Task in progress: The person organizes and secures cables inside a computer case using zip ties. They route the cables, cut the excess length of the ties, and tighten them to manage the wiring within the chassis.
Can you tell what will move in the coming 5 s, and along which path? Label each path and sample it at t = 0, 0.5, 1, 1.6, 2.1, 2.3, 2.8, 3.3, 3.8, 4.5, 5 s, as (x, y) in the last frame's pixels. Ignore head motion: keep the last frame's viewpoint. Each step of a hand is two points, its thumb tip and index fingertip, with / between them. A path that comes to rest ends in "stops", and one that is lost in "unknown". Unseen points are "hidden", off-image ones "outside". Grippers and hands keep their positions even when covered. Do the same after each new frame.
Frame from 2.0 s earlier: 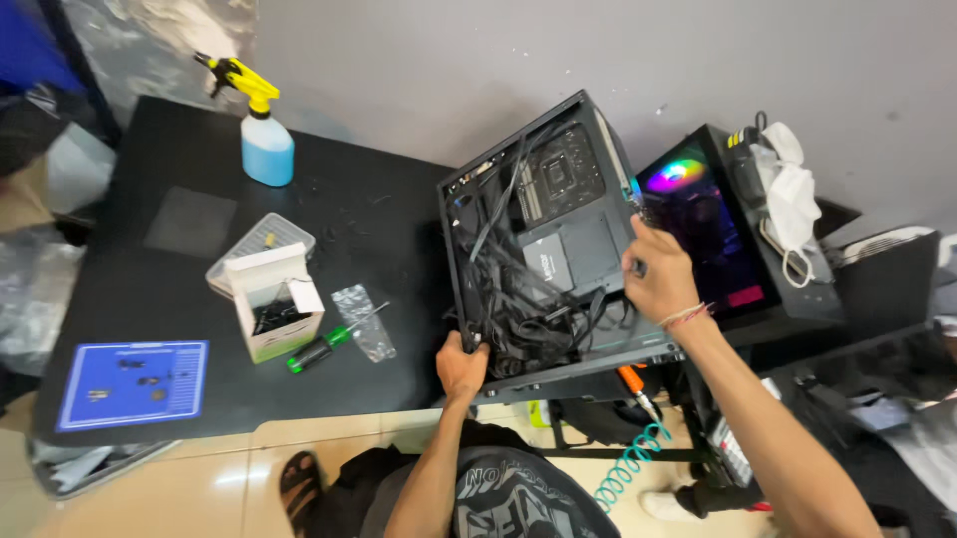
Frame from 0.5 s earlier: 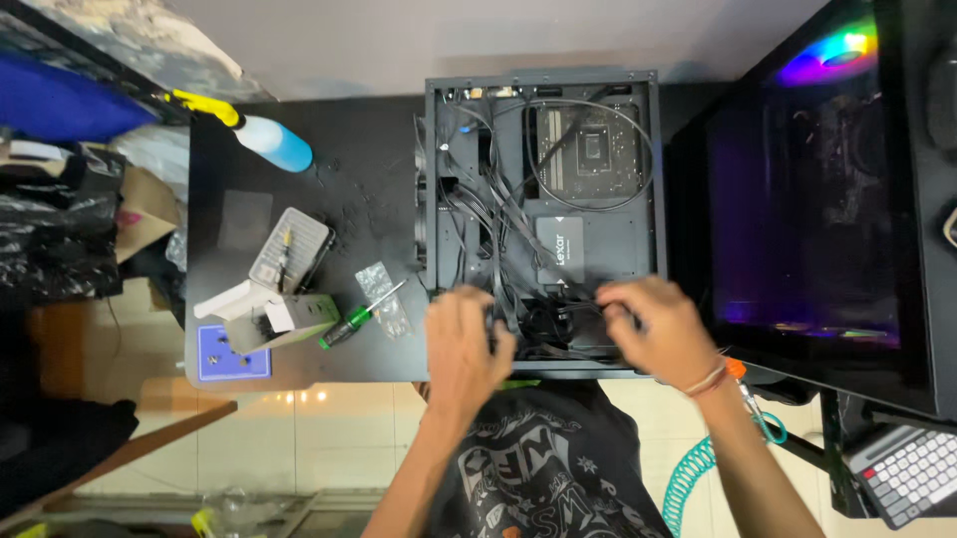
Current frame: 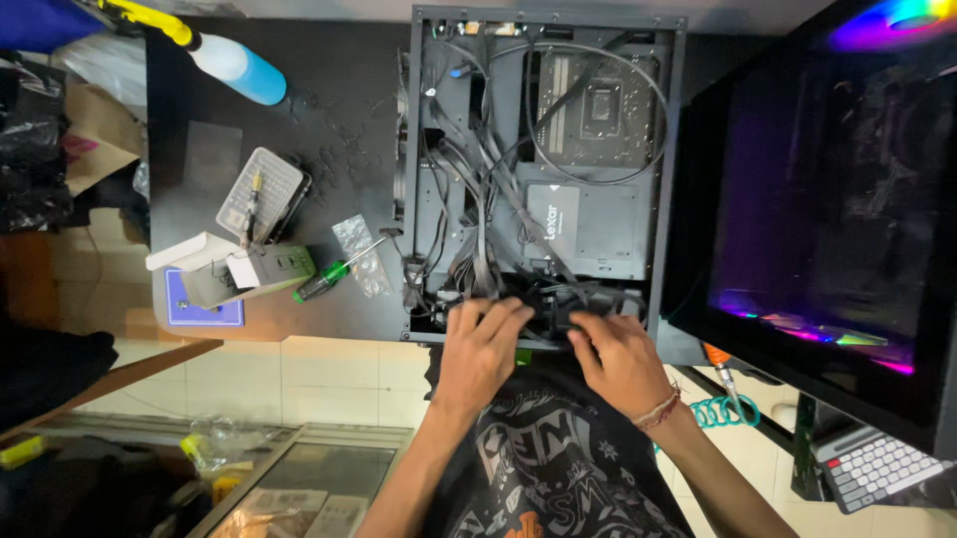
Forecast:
left hand: (515, 318)/(528, 310) (536, 345)/(564, 347) (510, 320)/(520, 299) (522, 308)/(515, 298) (511, 312)/(511, 305) (527, 313)/(515, 299) (524, 308)/(519, 301) (533, 302)/(526, 293) (525, 308)/(522, 311) (539, 339)/(532, 341) (499, 323)/(511, 312)
right hand: (570, 334)/(571, 320) (568, 314)/(559, 301) (580, 325)/(566, 320) (578, 327)/(580, 307) (583, 288)/(594, 274) (587, 279)/(604, 270) (568, 327)/(545, 310) (561, 340)/(581, 353) (586, 340)/(562, 294) (563, 313)/(558, 317) (562, 316)/(557, 313)

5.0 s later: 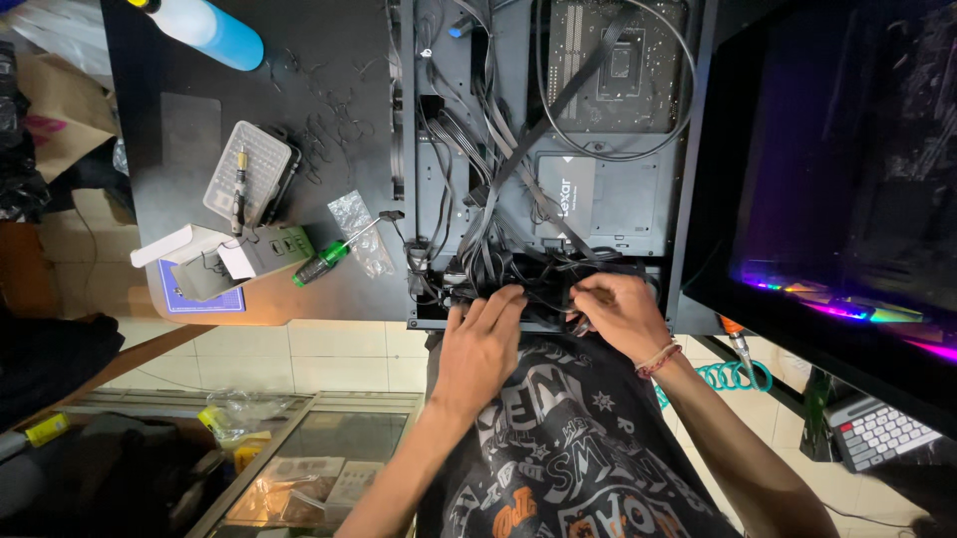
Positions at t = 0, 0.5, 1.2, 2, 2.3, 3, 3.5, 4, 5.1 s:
bundle of black power cables: (546, 284) (551, 280) (554, 276) (552, 274) (553, 275) (554, 276) (545, 285) (547, 284) (568, 285)
left hand: (510, 312)/(523, 299) (556, 296)/(532, 285) (547, 318)/(557, 306) (542, 277)/(529, 259) (540, 279)/(541, 261) (532, 280)/(546, 277) (552, 333)/(554, 324) (560, 318)/(558, 325) (570, 273)/(553, 279)
right hand: (576, 298)/(569, 293) (577, 298)/(568, 287) (576, 286)/(557, 295) (555, 286)/(562, 303) (551, 284)/(563, 302) (558, 289)/(566, 306) (559, 285)/(563, 299) (568, 315)/(570, 289) (586, 302)/(597, 284)

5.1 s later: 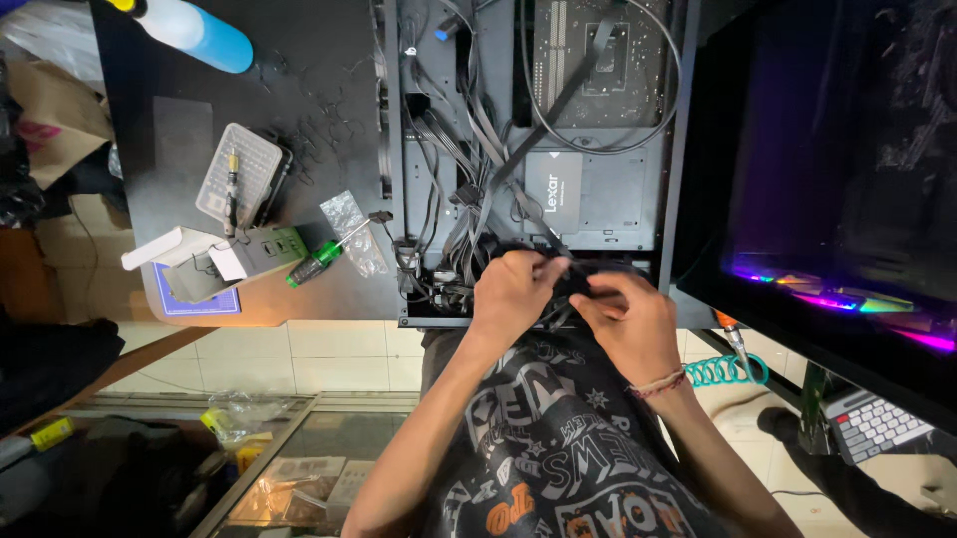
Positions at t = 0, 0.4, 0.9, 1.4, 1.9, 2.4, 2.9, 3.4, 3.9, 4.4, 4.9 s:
left hand: (561, 269)/(545, 274) (572, 304)/(543, 265) (543, 301)/(546, 290) (522, 285)/(533, 284) (549, 267)/(527, 268) (542, 288)/(537, 283) (544, 291)/(536, 276) (537, 287)/(526, 267) (534, 283)/(536, 276) (533, 270)/(535, 273) (534, 278)/(533, 275)
right hand: (577, 297)/(588, 279) (580, 308)/(574, 295) (553, 306)/(568, 292) (569, 297)/(566, 280) (537, 292)/(539, 292) (550, 276)/(542, 282) (557, 272)/(560, 291) (556, 275)/(550, 270) (548, 279)/(543, 274) (548, 279)/(548, 290) (550, 273)/(542, 275)

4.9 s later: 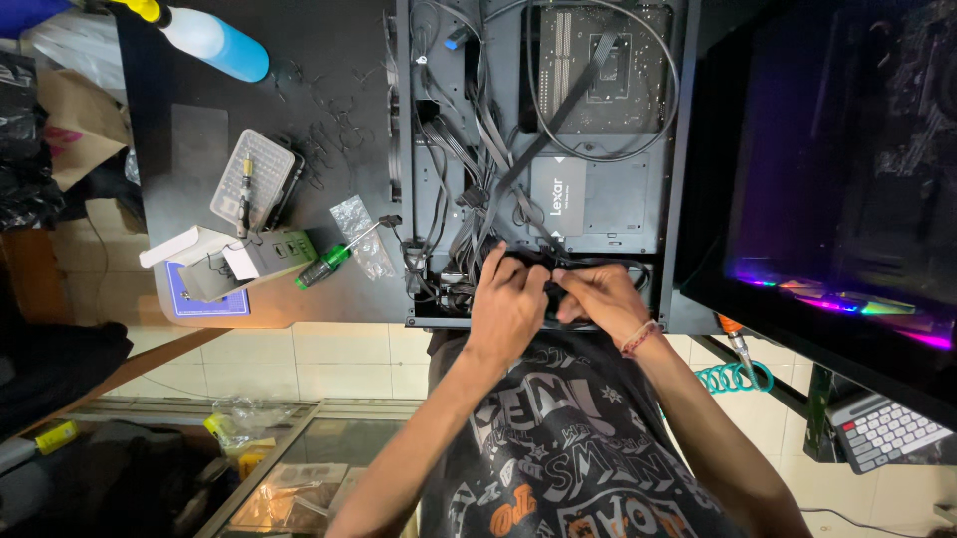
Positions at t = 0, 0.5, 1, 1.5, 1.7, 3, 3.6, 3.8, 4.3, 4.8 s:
thin black cable tie: hidden hidden hidden hidden hidden (550, 288) (418, 295) hidden hidden hidden
left hand: (539, 281)/(538, 278) (540, 291)/(538, 282) (538, 304)/(543, 287) (536, 295)/(534, 288) (530, 296)/(532, 284) (499, 276)/(519, 287) (352, 320)/(375, 327) (281, 339)/(305, 341) (189, 333)/(213, 334) (189, 289)/(181, 270)
right hand: (555, 276)/(547, 278) (554, 282)/(547, 281) (556, 286)/(550, 281) (551, 280)/(547, 284) (549, 278)/(549, 282) (566, 282)/(559, 279) (435, 300)/(431, 297) (360, 310)/(358, 307) (247, 266)/(239, 255) (257, 266)/(251, 260)

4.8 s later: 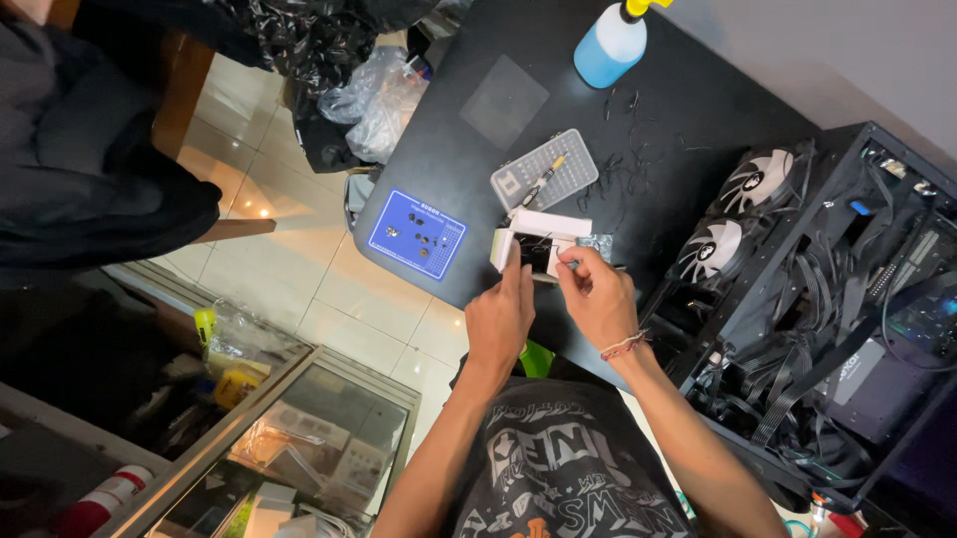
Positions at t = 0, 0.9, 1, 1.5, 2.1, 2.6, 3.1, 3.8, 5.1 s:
thin black cable tie: hidden (544, 283) (550, 286) (608, 294) (629, 281) (661, 272) (685, 264) (689, 197) (675, 230)
left hand: (524, 271)/(514, 245) (545, 288)/(552, 282) (549, 291)/(561, 293) (599, 297)/(616, 305) (607, 296)/(626, 306) (643, 276)/(643, 281) (682, 263)/(688, 248) (611, 217)/(616, 220) (671, 236)/(665, 217)
right hand: (560, 270)/(562, 264) (610, 283)/(611, 283) (615, 286)/(615, 285) (639, 280)/(625, 277) (690, 263)/(675, 265) (698, 249)/(683, 256) (701, 246)/(686, 256) (735, 195)/(716, 196) (687, 234)/(678, 239)

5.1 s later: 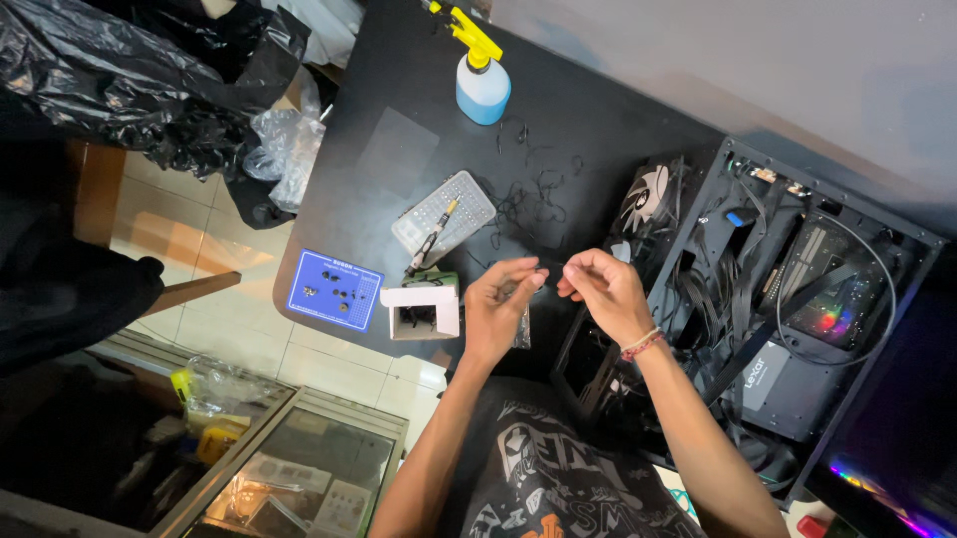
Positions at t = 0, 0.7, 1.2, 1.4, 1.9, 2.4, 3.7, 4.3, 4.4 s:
bundle of black power cables: (706, 418) (706, 418) (706, 418) (723, 437) (711, 436) (707, 432) (694, 430) (698, 430) (705, 433)
thin black cable tie: (553, 269) (665, 363) (763, 430) (754, 433) (735, 447) hidden hidden hidden hidden
left hand: (545, 277)/(539, 259) (653, 366)/(660, 360) (772, 442)/(772, 428) (734, 467)/(729, 444) (725, 466)/(711, 455) (732, 444)/(715, 435) (704, 437)/(717, 435) (699, 437)/(722, 435) (705, 442)/(730, 438)
right hand: (567, 271)/(562, 275) (680, 363)/(675, 367) (762, 428)/(751, 426) (771, 432)/(767, 431) (748, 456)/(746, 451) (756, 447)/(745, 444) (727, 440)/(716, 430) (733, 452)/(716, 434) (742, 452)/(729, 434)

